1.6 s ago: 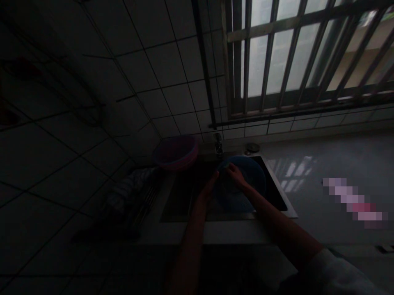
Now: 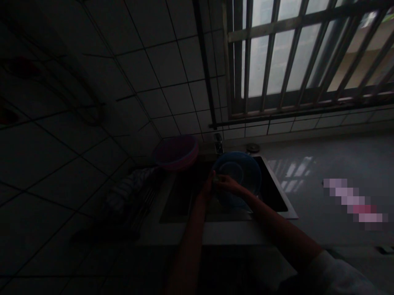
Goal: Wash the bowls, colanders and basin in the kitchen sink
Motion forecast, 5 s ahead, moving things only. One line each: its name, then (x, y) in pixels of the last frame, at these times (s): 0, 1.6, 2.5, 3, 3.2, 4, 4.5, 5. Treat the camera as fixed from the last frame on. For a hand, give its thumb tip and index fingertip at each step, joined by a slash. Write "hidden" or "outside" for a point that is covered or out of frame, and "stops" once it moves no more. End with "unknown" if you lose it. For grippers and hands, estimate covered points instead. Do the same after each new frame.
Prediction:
green scouring sponge: (216, 179) (223, 173) (221, 174) (223, 171) (217, 178) (228, 169) (218, 186) (230, 167)
right hand: (214, 183)/(214, 182) (222, 175)/(222, 176) (220, 175)/(220, 178) (221, 175)/(221, 175) (216, 182)/(215, 181) (227, 166)/(225, 168) (216, 190)/(218, 191) (227, 166)/(223, 168)

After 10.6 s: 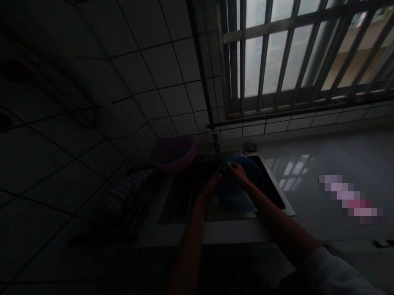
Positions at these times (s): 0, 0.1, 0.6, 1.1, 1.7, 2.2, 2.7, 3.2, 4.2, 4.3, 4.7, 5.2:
blue plastic basin: (239, 184) (238, 183) (240, 185) (239, 185) (239, 185) (239, 184) (239, 185) (238, 190) (234, 184) (238, 185) (232, 186) (230, 181)
green scouring sponge: (227, 166) (223, 171) (224, 170) (228, 168) (225, 169) (227, 169) (221, 175) (217, 183) (215, 186) (223, 172) (216, 186) (214, 186)
right hand: (224, 166)/(223, 167) (222, 173)/(220, 173) (223, 169)/(222, 171) (224, 168)/(222, 170) (222, 170)/(221, 171) (226, 167)/(224, 169) (220, 174)/(219, 175) (215, 182)/(216, 183) (214, 191)/(215, 191) (219, 175)/(219, 178) (214, 190)/(214, 190) (214, 190)/(215, 189)

